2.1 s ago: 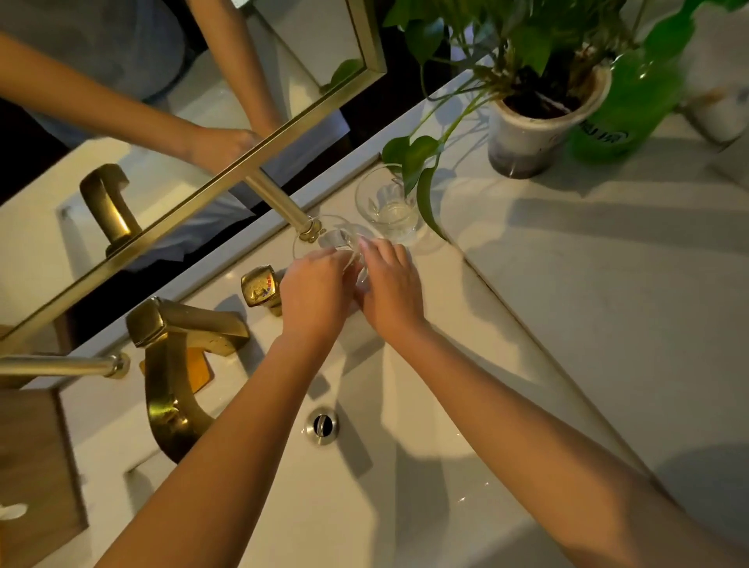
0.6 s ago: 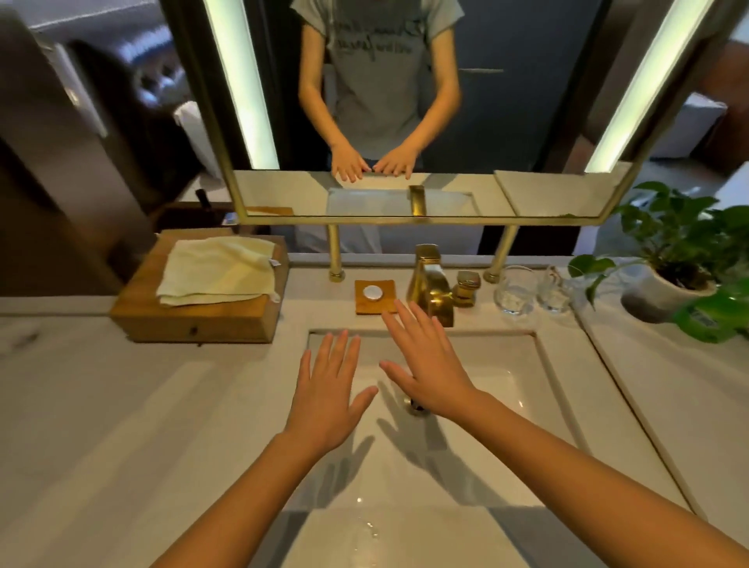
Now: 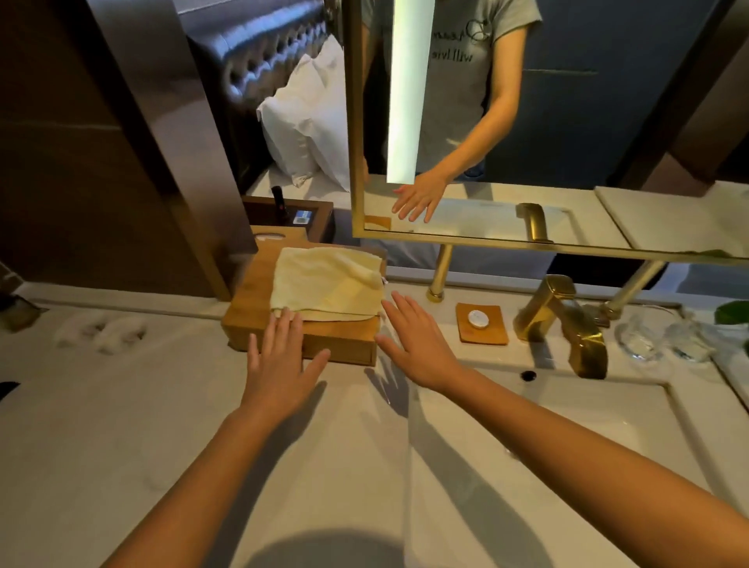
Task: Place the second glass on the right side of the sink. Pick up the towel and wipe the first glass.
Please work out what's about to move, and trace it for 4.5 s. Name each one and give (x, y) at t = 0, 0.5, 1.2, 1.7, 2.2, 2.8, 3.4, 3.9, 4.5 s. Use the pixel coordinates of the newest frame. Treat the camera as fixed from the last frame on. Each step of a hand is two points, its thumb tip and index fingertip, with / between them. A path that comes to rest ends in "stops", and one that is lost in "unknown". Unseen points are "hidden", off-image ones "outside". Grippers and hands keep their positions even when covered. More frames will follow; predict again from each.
clear drinking glass: (641, 335) (641, 335) (641, 335) (641, 335) (641, 335) (641, 335) (665, 340) (683, 443) (639, 479)
yellow hand towel: (328, 282) (323, 286) (403, 368) (542, 381) (608, 462) (570, 453) (549, 447) (555, 478) (651, 514)
left hand: (325, 344)/(295, 305) (308, 286)/(286, 266) (401, 333)/(412, 313) (459, 331)/(503, 337) (601, 421)/(605, 435) (565, 421)/(574, 433) (541, 414)/(546, 426) (549, 436)/(558, 443) (747, 539)/(673, 472)
right hand: (374, 330)/(382, 295) (331, 270)/(343, 248) (415, 338)/(398, 326) (589, 341)/(532, 319) (615, 381)/(593, 370) (648, 359)/(674, 351) (645, 338)/(677, 331) (685, 470)/(660, 403) (653, 530)/(603, 438)

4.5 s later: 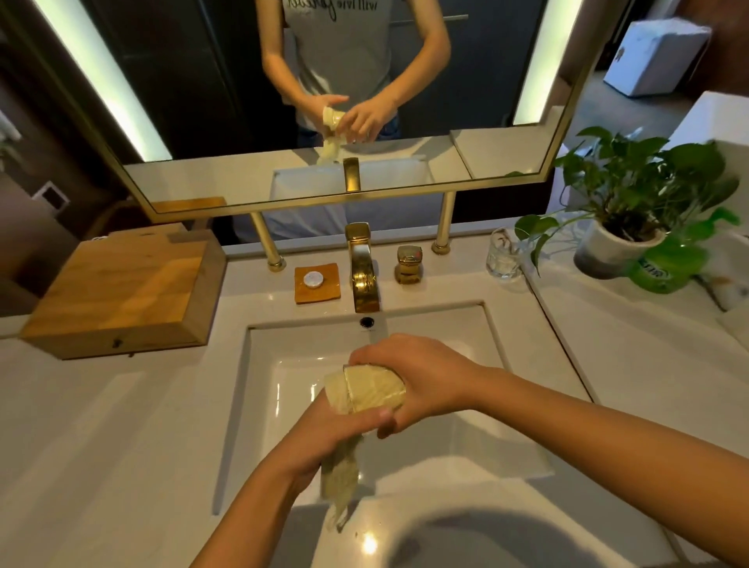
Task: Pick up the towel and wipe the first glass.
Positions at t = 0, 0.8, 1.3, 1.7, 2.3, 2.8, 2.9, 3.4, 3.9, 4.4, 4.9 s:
clear drinking glass: (374, 390) (381, 393) (391, 374) (391, 365) (397, 333) (364, 346) (363, 345) (355, 346) (361, 361) (337, 329) (309, 359)
yellow hand towel: (348, 416) (359, 431) (357, 370) (352, 371) (330, 339) (331, 347) (332, 343) (379, 412) (375, 424) (348, 413) (301, 453)
left hand: (397, 416)/(384, 376) (378, 384)/(393, 374) (412, 392)/(392, 380) (389, 348)/(386, 346) (362, 330)/(341, 318) (396, 365)/(372, 328) (400, 368)/(371, 322) (366, 360)/(382, 340) (373, 369)/(380, 350) (332, 359)/(355, 342) (303, 395)/(311, 393)
right hand: (371, 429)/(344, 362) (385, 422)/(359, 353) (385, 345)/(377, 389) (384, 418)/(370, 322) (377, 343)/(395, 295) (347, 326)/(361, 331) (335, 333)/(367, 347) (356, 303)/(363, 331) (340, 322)/(360, 352) (316, 334)/(345, 347) (283, 378)/(305, 378)

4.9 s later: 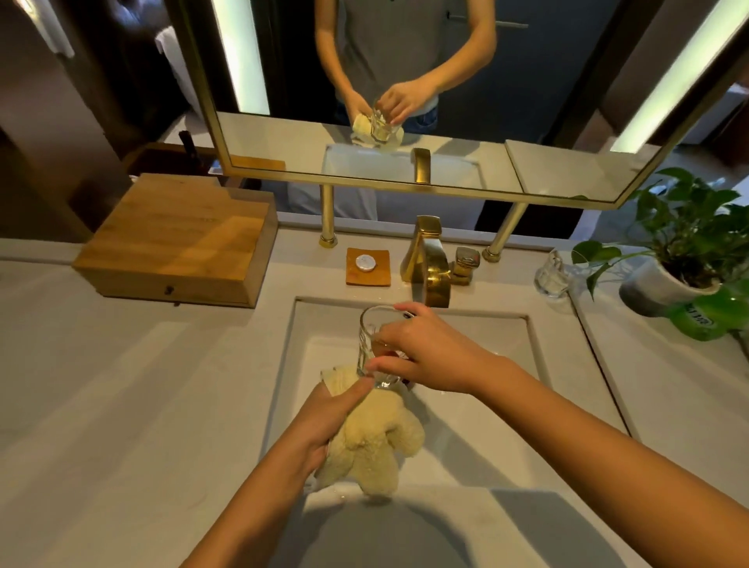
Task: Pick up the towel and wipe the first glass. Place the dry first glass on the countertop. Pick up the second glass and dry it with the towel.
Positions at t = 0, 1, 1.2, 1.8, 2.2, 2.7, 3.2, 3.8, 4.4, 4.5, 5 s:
clear drinking glass: (384, 343) (227, 324) stops
clear drinking glass: (556, 274) (556, 274) (556, 274) (556, 274) (556, 274) (556, 274) (556, 274) (558, 268) (525, 346) (514, 358) (482, 377)
yellow hand towel: (369, 433) (278, 427) (278, 424) (317, 423) (415, 404) (531, 394) (499, 357) (491, 339) (455, 371) (449, 376) (459, 398)
left hand: (376, 377)/(382, 377) (266, 374)/(268, 385) (268, 375)/(269, 383) (318, 404)/(328, 388) (411, 387)/(418, 385) (532, 380)/(529, 386) (497, 337)/(493, 354) (479, 315)/(489, 324) (452, 345)/(452, 351) (451, 353)/(447, 358) (461, 355)/(463, 359)
right hand: (365, 358)/(382, 362) (224, 349)/(239, 349) (223, 344)/(232, 342) (329, 370)/(330, 395) (442, 381)/(434, 373) (543, 338)/(526, 324) (521, 320)/(516, 321) (538, 272)/(570, 268) (518, 365)/(505, 312) (518, 381)/(494, 325) (490, 397)/(458, 346)

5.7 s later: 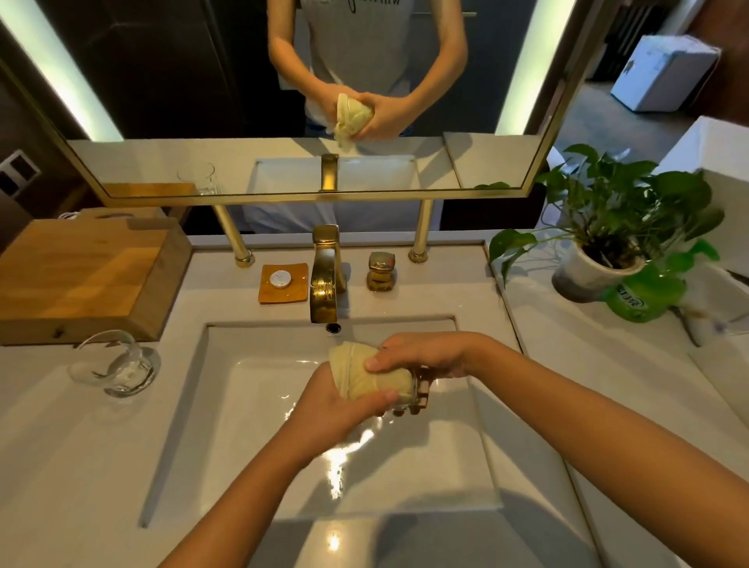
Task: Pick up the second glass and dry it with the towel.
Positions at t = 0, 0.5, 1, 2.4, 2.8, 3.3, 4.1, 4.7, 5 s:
clear drinking glass: (386, 381) (379, 390) (377, 348) (407, 349) (390, 360) (390, 392) (371, 372) (325, 361) (251, 392)
yellow hand towel: (357, 372) (346, 415) (345, 351) (350, 349) (351, 351) (355, 369) (381, 422) (321, 443) (253, 479)
left hand: (403, 396)/(389, 363) (372, 374)/(387, 363) (399, 387)/(388, 338) (366, 360)/(361, 330) (412, 381)/(377, 337) (411, 398)/(390, 356) (397, 400)/(379, 356) (322, 402)/(323, 388) (259, 436)/(263, 427)
right hand: (353, 362)/(358, 386) (370, 417)/(349, 342) (369, 373)/(386, 317) (397, 333)/(404, 303) (376, 345)/(378, 327) (369, 359)/(377, 378) (356, 355)/(358, 370) (319, 391)/(328, 389) (244, 426)/(258, 420)

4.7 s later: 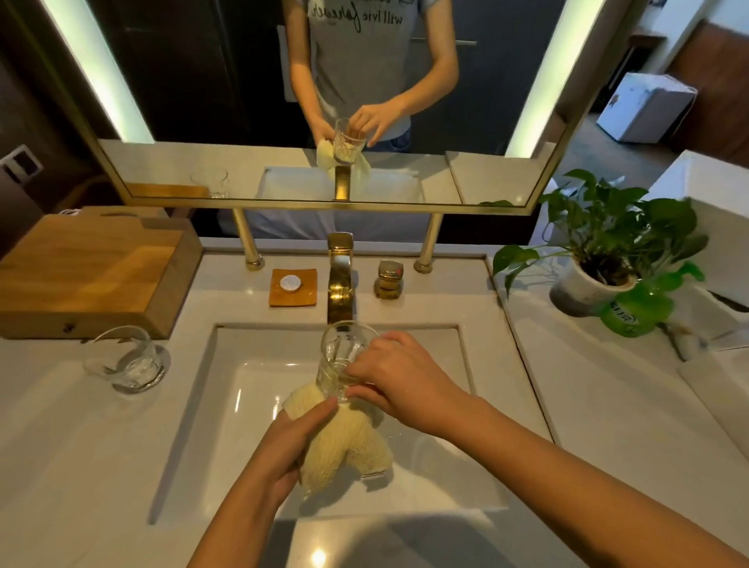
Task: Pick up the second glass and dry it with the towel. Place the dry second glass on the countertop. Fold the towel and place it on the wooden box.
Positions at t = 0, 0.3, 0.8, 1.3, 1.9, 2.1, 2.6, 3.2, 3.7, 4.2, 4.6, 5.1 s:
clear drinking glass: (346, 360) (276, 387) (101, 431) (84, 435) (84, 432) (84, 432) (84, 432) (84, 432) (84, 432) (84, 432) (84, 432) (93, 430)
yellow hand towel: (339, 439) (276, 473) (192, 515) (165, 518) (148, 392) (107, 357) (85, 270) (102, 264) (98, 260) (107, 264) stops
left hand: (341, 400)/(339, 388) (278, 432)/(279, 425) (177, 479)/(179, 464) (141, 482)/(166, 460) (86, 399)/(119, 363) (63, 348)/(103, 321) (60, 269)/(71, 253) (95, 263)/(72, 236) (97, 273)/(82, 245) (64, 302)/(40, 269) (86, 391)/(56, 346) (105, 447)/(106, 387)
right hand: (341, 388)/(349, 387) (267, 419)/(280, 415) (116, 447)/(128, 450) (104, 451)/(110, 452) (207, 324)/(155, 371) (160, 303)/(132, 321) (103, 257)/(116, 232) (119, 253)/(128, 218) (124, 270)/(127, 244) (120, 295)/(128, 254) (154, 385)/(133, 319) (125, 389)/(84, 344)

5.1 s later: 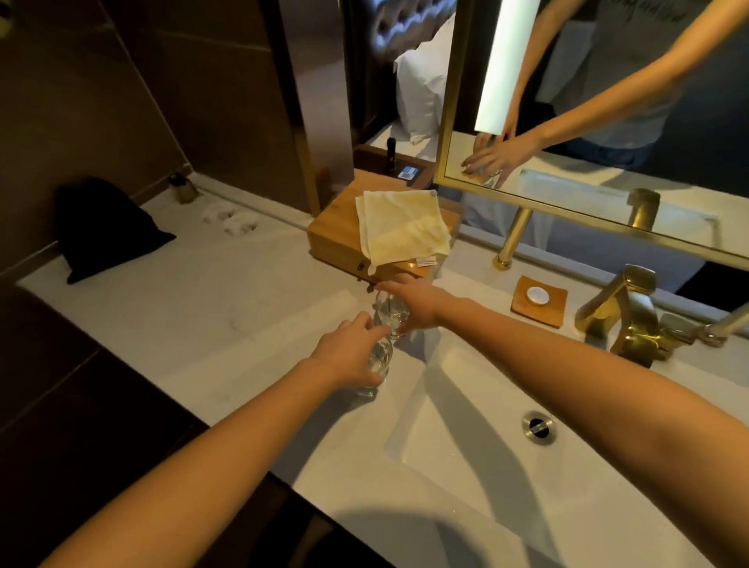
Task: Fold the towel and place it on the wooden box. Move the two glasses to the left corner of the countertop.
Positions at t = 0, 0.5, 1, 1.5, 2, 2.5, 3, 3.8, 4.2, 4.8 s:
clear drinking glass: (391, 310) (332, 295) (228, 259) (210, 254) (219, 252) (223, 252) (229, 232) (229, 206) (229, 211) (229, 213)
clear drinking glass: (373, 357) (283, 320) (170, 260) (165, 249) (174, 260) (181, 269) (178, 241) (211, 197) (217, 201) (218, 203)
left hand: (385, 377)/(390, 328) (289, 330)/(305, 290) (164, 269)/(190, 242) (161, 259)/(184, 234) (167, 266)/(190, 246) (185, 255)/(193, 240) (179, 243)/(182, 237) (217, 203)/(205, 180) (222, 208)/(211, 185) (222, 213)/(210, 186)
right hand: (393, 334)/(375, 286) (330, 313)/(316, 273) (217, 273)/(220, 238) (200, 267)/(206, 232) (201, 265)/(233, 224) (194, 266)/(231, 241) (213, 238)/(235, 226) (223, 208)/(233, 184) (221, 215)/(230, 186) (216, 218)/(231, 189)

